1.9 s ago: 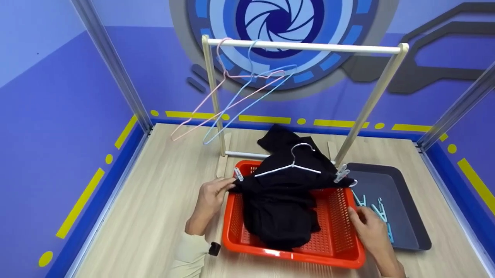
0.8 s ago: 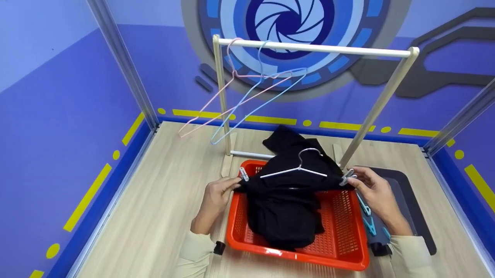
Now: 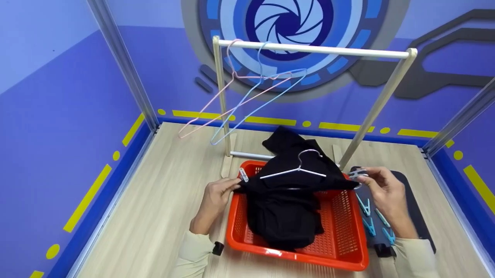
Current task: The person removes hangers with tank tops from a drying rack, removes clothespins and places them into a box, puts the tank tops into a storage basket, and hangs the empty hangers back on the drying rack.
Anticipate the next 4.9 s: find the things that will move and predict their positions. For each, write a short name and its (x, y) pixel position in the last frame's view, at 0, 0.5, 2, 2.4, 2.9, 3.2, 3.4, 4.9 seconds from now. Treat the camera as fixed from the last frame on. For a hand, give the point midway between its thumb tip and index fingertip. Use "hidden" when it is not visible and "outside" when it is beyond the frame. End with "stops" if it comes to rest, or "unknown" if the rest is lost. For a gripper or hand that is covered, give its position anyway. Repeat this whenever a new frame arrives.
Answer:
white clothespin: (357, 175) (380, 174) hidden hidden (362, 188) stops
right hand: (363, 177) (380, 177) (366, 190) (366, 182) (364, 161) (357, 155) (353, 151) (249, 173)

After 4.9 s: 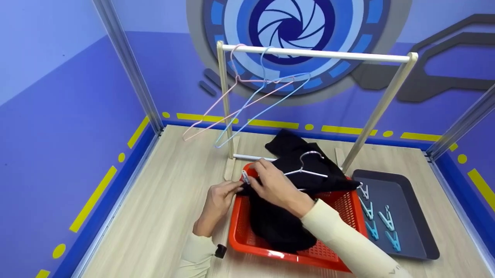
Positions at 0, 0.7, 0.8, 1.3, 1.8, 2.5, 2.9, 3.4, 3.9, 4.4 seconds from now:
white wire hanger: (302, 173) (302, 172) (301, 173) (302, 174) (302, 175) (302, 174) (302, 172) (306, 173) (285, 175) (300, 173)
white clothespin: (245, 177) (243, 178) (242, 178) (241, 178) (243, 177) (245, 176) (246, 169) (257, 165) (290, 179) (353, 172)
right hand: (251, 175) (247, 177) (246, 180) (244, 181) (242, 173) (244, 174) (245, 168) (255, 169) (289, 182) (352, 176)

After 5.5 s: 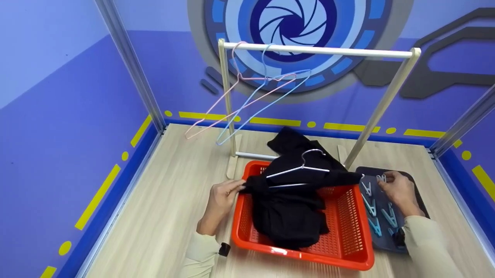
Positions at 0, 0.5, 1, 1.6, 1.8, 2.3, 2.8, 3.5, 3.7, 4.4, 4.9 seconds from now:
white wire hanger: (302, 170) (303, 169) (303, 170) (303, 170) (304, 170) (303, 170) (304, 173) (306, 176) (305, 178) (318, 175) (331, 171)
left hand: (248, 187) (248, 187) (248, 187) (249, 187) (248, 187) (248, 187) (248, 188) (258, 184) (263, 185) (255, 182) (249, 179)
right hand: (384, 181) (385, 185) (384, 191) (386, 184) (378, 172) (345, 169) (337, 179) (345, 184) (345, 187) (354, 187) (369, 186)

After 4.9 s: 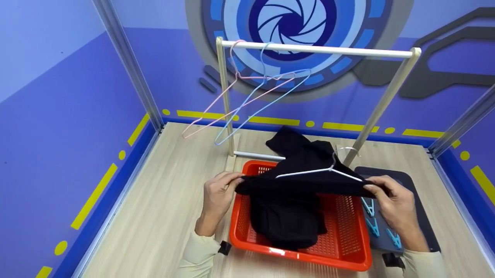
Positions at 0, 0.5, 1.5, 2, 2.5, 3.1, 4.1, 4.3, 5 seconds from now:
black tank top: (303, 170) (306, 174) (303, 175) (299, 181) stops
white wire hanger: (329, 171) (338, 170) (327, 158) (304, 175) (297, 186) (278, 182) (242, 162) stops
left hand: (247, 179) (246, 179) (263, 190) (249, 176) (258, 188) (237, 188) (217, 193) (221, 193) (225, 196)
right hand: (367, 187) (380, 187) (379, 182) (354, 190) (342, 195) (369, 187) (357, 200) (349, 201) (318, 218)

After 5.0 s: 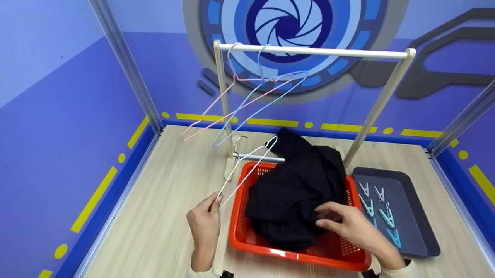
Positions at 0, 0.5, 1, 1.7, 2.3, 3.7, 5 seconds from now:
black tank top: (299, 184) (296, 185) (296, 186) (296, 184) (297, 176) (292, 197) (289, 210)
right hand: (317, 219) (327, 175) (312, 169) (319, 161) (328, 148) (304, 169) (303, 199)

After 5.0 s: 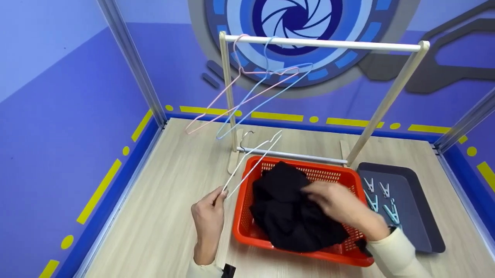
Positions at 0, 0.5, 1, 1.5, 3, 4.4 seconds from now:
white wire hanger: (250, 158) (250, 159) (250, 159) (250, 158) (273, 117) (282, 88)
left hand: (229, 192) (229, 192) (229, 192) (229, 191) (246, 142) (263, 114)
right hand: (308, 194) (308, 198) (357, 194) (362, 210) stops

